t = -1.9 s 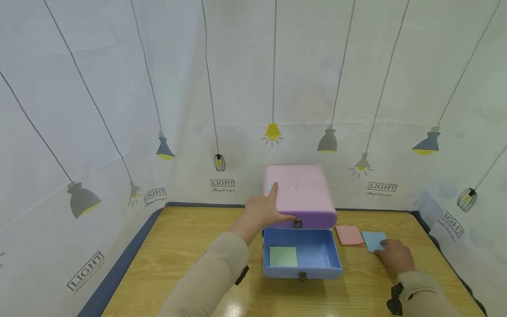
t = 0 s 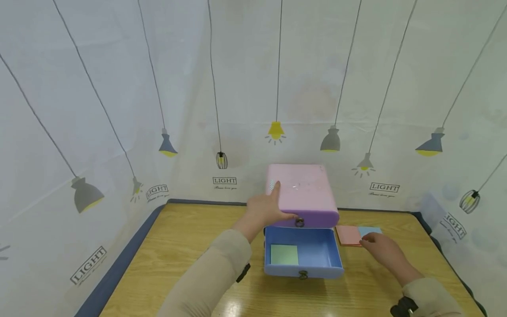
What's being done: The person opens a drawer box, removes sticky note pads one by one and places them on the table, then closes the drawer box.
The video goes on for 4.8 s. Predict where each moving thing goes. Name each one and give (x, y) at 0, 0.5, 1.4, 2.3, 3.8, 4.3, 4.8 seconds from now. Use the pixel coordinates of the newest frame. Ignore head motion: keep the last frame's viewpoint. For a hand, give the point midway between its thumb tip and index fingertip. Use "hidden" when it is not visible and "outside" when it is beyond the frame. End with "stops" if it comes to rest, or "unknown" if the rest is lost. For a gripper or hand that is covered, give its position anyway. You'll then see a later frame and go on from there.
green sticky note pad: (284, 254) (284, 254) (284, 254) (283, 256) (288, 253) (307, 248) (330, 243)
right hand: (356, 236) (337, 234) (294, 246) (286, 249) (296, 252) (309, 241) (331, 237)

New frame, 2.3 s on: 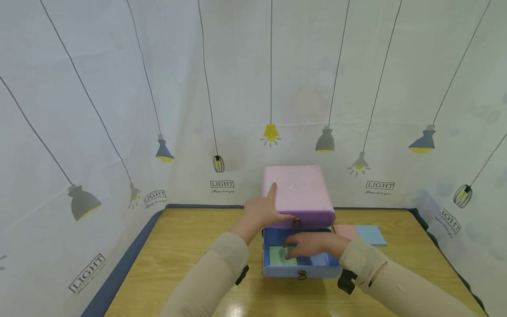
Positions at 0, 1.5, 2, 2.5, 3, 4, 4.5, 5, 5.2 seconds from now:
green sticky note pad: (281, 256) (286, 253) (304, 247) (327, 242) (349, 248) (381, 264) (388, 270) (390, 265) (390, 264)
right hand: (284, 250) (294, 251) (306, 240) (328, 235) (346, 234) (376, 253) (382, 264) stops

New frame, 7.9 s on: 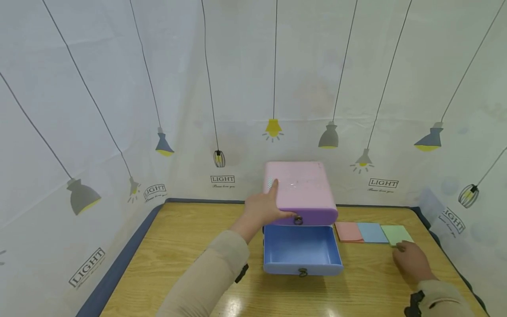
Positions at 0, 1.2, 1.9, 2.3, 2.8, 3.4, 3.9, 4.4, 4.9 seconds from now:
blue plastic drawer: (303, 252) (303, 252) (303, 252) (303, 252) (303, 252) (301, 246) (298, 236) stops
right hand: (389, 243) (383, 241) (360, 241) (343, 243) (332, 257) (332, 250) (326, 235) (324, 229) (320, 235)

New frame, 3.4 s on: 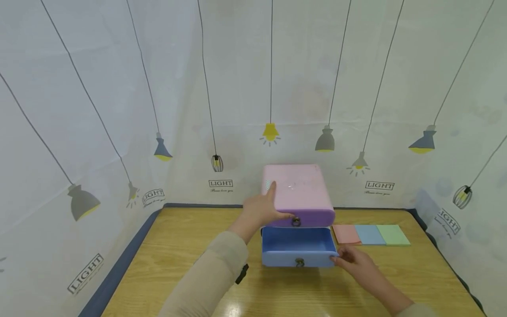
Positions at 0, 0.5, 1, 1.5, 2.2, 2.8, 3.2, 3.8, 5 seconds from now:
blue plastic drawer: (299, 248) (296, 239) (295, 235) stops
purple plastic drawer: hidden (293, 249) (293, 249) (293, 249) (293, 249) (293, 248) (294, 250) (295, 255) (298, 267)
right hand: (330, 252) (324, 237) (322, 231) (318, 237) (293, 255) (292, 255) (294, 257) (295, 267) (300, 290)

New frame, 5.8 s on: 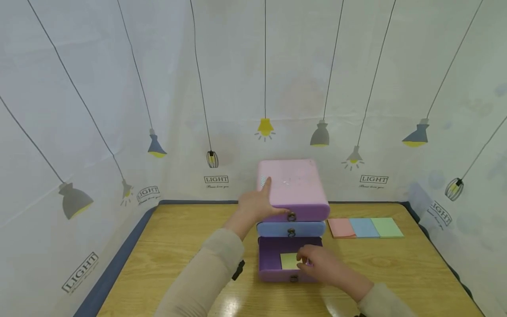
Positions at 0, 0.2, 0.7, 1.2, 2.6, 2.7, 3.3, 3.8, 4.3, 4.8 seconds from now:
yellow sticky note pad: (291, 262) (291, 262) (290, 261) (292, 262) (315, 256) (322, 255) (353, 254) (369, 262) (376, 263) (377, 259)
right hand: (295, 259) (298, 257) (295, 256) (295, 254) (318, 245) (325, 244) (352, 248) (370, 254) stops

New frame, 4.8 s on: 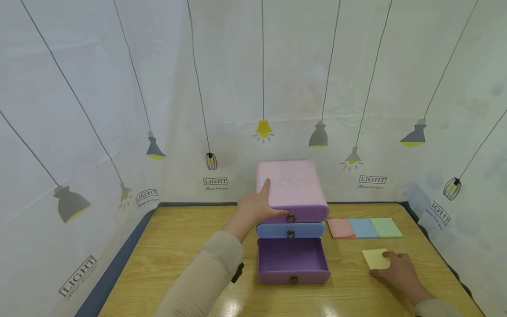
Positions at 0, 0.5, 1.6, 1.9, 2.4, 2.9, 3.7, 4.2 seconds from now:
yellow sticky note pad: (377, 260) (374, 252) (370, 245) (369, 244) (375, 248) stops
purple plastic drawer: (293, 262) (293, 262) (293, 262) (293, 262) (293, 262) (293, 262) (294, 259) (290, 251)
right hand: (371, 258) (368, 250) (364, 243) (361, 244) (347, 246) (325, 258) (322, 262) (318, 248)

